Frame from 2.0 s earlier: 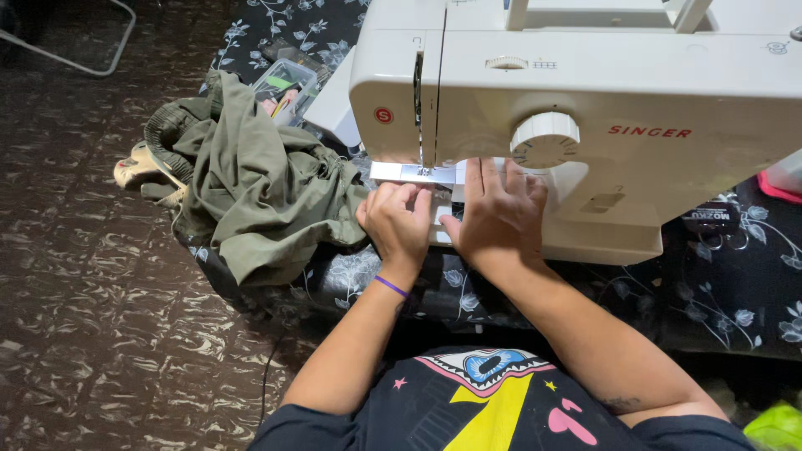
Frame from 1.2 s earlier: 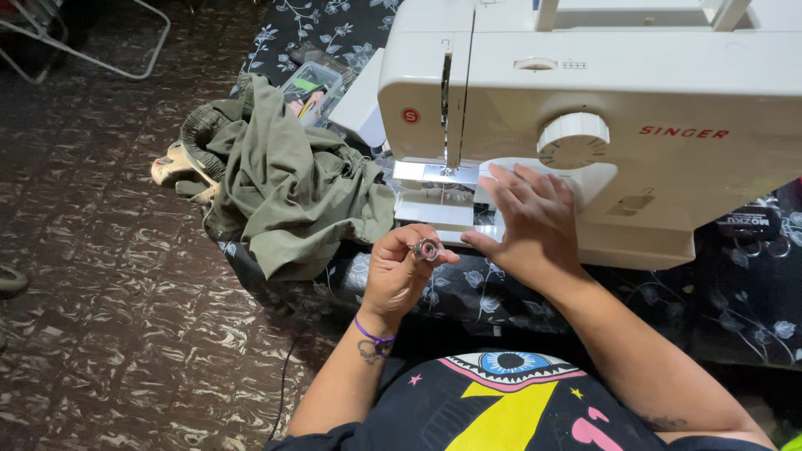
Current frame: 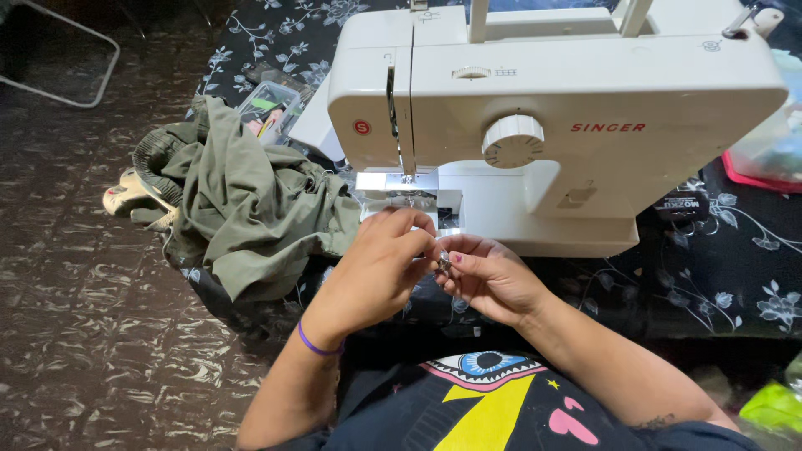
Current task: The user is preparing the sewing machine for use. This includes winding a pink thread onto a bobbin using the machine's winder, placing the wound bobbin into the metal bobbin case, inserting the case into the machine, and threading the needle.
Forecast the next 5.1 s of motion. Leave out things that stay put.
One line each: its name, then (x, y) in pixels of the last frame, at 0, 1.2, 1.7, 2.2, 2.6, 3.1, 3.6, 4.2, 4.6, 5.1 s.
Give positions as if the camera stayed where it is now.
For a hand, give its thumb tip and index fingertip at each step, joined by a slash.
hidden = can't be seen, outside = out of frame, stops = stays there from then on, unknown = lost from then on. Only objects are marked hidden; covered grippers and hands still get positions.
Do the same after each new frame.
metal bobbin case: (444, 263) (418, 260) (367, 262) (380, 268) (383, 265) stops
bobbin with pink thread: (445, 263) (447, 260) (541, 243) (570, 241) (506, 257) (492, 272) (467, 255) (486, 293) (459, 263) (444, 245)
left hand: (432, 264)/(427, 262) (417, 267)/(423, 253) (369, 272)/(364, 256) (392, 270)/(391, 254) (477, 286)/(470, 256) (493, 288)/(491, 259) (470, 269)/(468, 249) (490, 305)/(493, 287) (463, 278)/(459, 255) (449, 257)/(442, 238)
right hand: (452, 255)/(439, 247) (456, 258)/(448, 245) (543, 245)/(551, 226) (576, 243)/(587, 225) (505, 270)/(526, 230) (489, 295)/(529, 231) (491, 301)/(457, 280) (500, 237)/(485, 244) (467, 311)/(469, 313) (507, 366)/(492, 347)

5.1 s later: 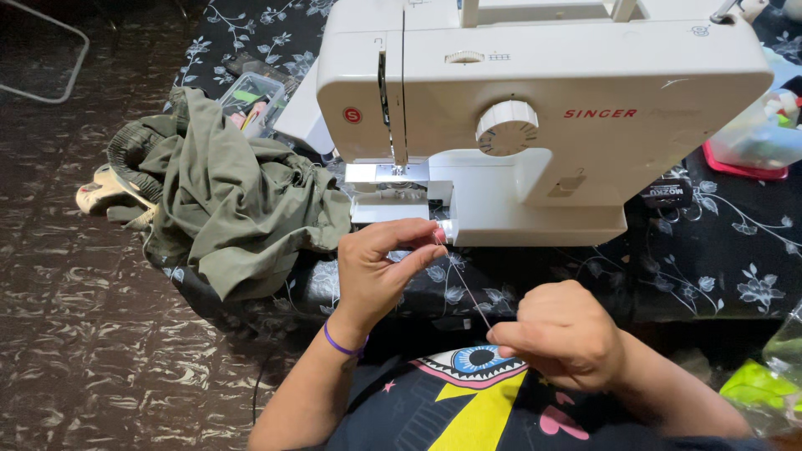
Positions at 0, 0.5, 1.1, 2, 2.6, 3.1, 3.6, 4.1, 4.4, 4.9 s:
bobbin with pink thread: (440, 236) (433, 253) (484, 274) (510, 286) (517, 301) (534, 316) (531, 322) (508, 293) (509, 301) (494, 271)
left hand: (445, 248)/(438, 229) (433, 267)/(427, 237) (486, 290)/(482, 263) (509, 299)/(509, 280) (518, 321)/(517, 291) (532, 336)/(533, 305) (526, 346)/(525, 306) (504, 310)/(505, 274) (503, 312)/(508, 284) (485, 276)/(488, 255)
right hand: (507, 356)/(491, 337) (498, 280)/(487, 289) (490, 274)/(482, 280) (510, 324)/(509, 302) (536, 348)/(522, 330) (543, 336)/(536, 326) (541, 297)/(542, 298) (524, 315)/(524, 305) (519, 279)/(522, 281) (505, 315)/(498, 307)

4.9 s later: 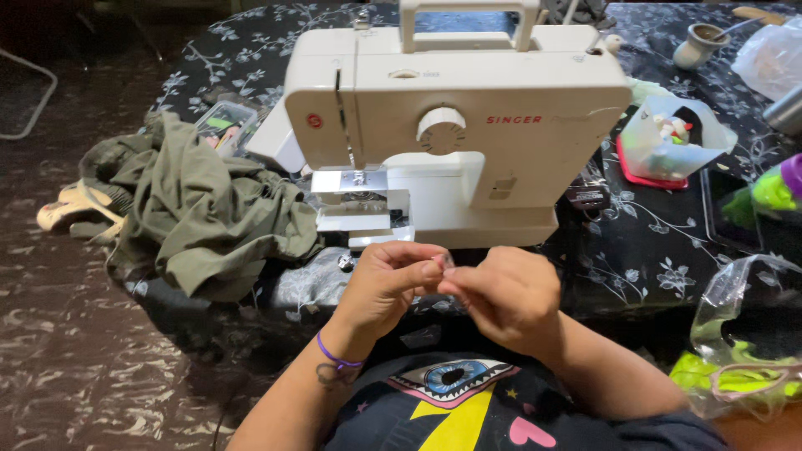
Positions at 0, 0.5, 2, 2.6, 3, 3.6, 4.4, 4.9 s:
bobbin with pink thread: (445, 262) (500, 269) (582, 227) (548, 230) (552, 234) (599, 219) (649, 186) (706, 123)
grey thread cone: hidden hidden (593, 22) (570, 66) stops
grey thread strand: hidden hidden hidden hidden hidden hidden (657, 33) (732, 46)
left hand: (437, 265)/(440, 249) (502, 269)/(511, 266) (582, 237)/(574, 224) (549, 240)/(541, 228) (551, 242)/(544, 230) (599, 227)/(595, 217) (655, 194)/(651, 185) (701, 117)/(701, 104)
right hand: (447, 282)/(442, 277) (527, 263)/(512, 250) (584, 23)/outside (550, 112)/(549, 80) (561, 120)/(562, 123) (560, 106)/(555, 109) (708, 32)/(701, 40) (761, 46)/(740, 55)

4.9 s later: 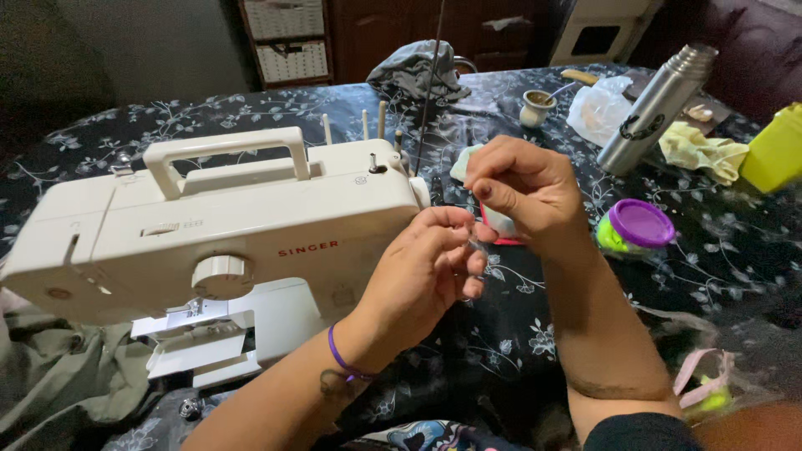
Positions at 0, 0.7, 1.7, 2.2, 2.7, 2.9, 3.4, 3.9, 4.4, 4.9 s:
grey thread strand: (461, 183) (456, 174) outside (498, 16) outside outside outside outside outside hidden
left hand: (468, 237)/(468, 222) (466, 190)/(464, 235) outside outside outside outside outside outside outside (287, 280)/(230, 321)
right hand: (479, 185)/(473, 188) (482, 167)/(459, 173) outside outside outside outside outside outside outside (348, 90)/(314, 81)

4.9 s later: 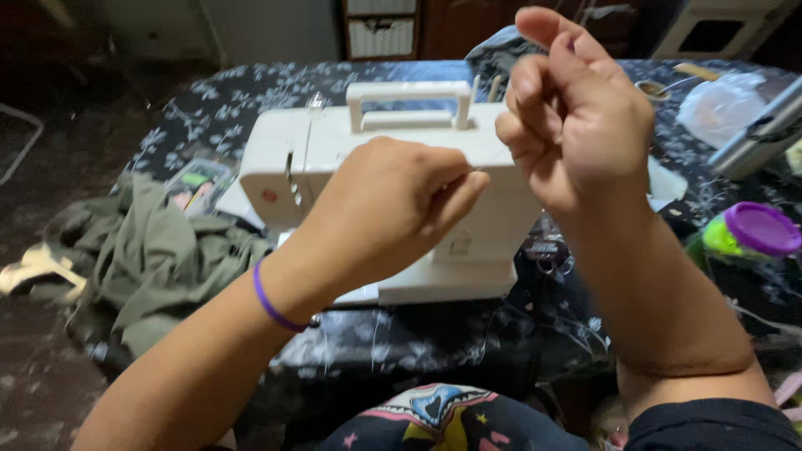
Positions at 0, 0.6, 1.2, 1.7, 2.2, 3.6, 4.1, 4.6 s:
grey thread strand: hidden hidden (318, 123) (329, 90) (337, 95) (320, 178) (330, 193) hidden
left hand: (482, 180)/(430, 207) (407, 193)/(405, 200) (306, 142)/(295, 178) (300, 88)/(262, 111) (305, 79)/(290, 92) (320, 234)/(319, 267) (330, 242)/(330, 268) (214, 255)/(226, 282)
right hand: (561, 32)/(526, 25) (377, 222)/(388, 260) (365, 100)/(355, 67) (366, 95)/(361, 108) (363, 95)/(366, 108) unknown

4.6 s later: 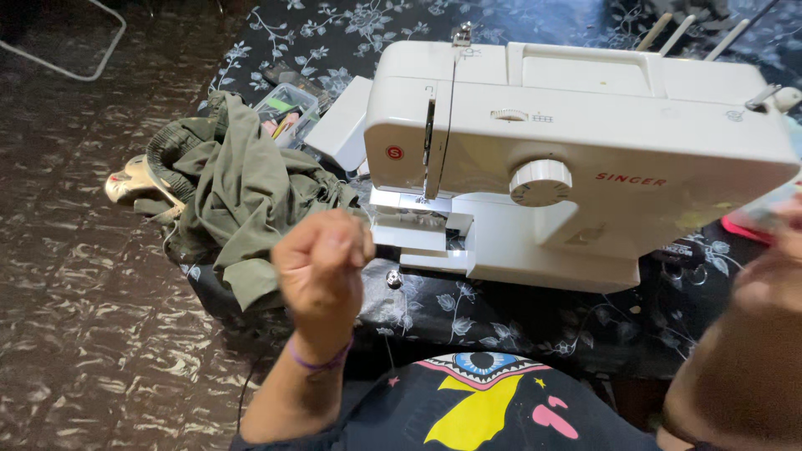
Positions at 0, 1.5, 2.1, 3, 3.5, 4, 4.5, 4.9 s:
bobbin with pink thread: hidden hidden hidden (691, 276) (699, 303) (693, 298) (686, 292) (689, 292)
grey thread strand: hidden (606, 182) (605, 161) (612, 150) stops
left hand: (345, 235)/(351, 265) (727, 260)/(723, 298) (723, 244)/(739, 274) (706, 291)/(711, 253) (703, 298)/(726, 309) (690, 315)/(700, 303) (700, 307)/(723, 298) (692, 311)/(725, 297)
right hand: (792, 224)/(773, 212) (700, 289)/(701, 225) outside (702, 277)/(706, 265) (712, 291)/(693, 292) (712, 294)/(696, 287) (701, 290)/(694, 287) (706, 286)/(688, 288)

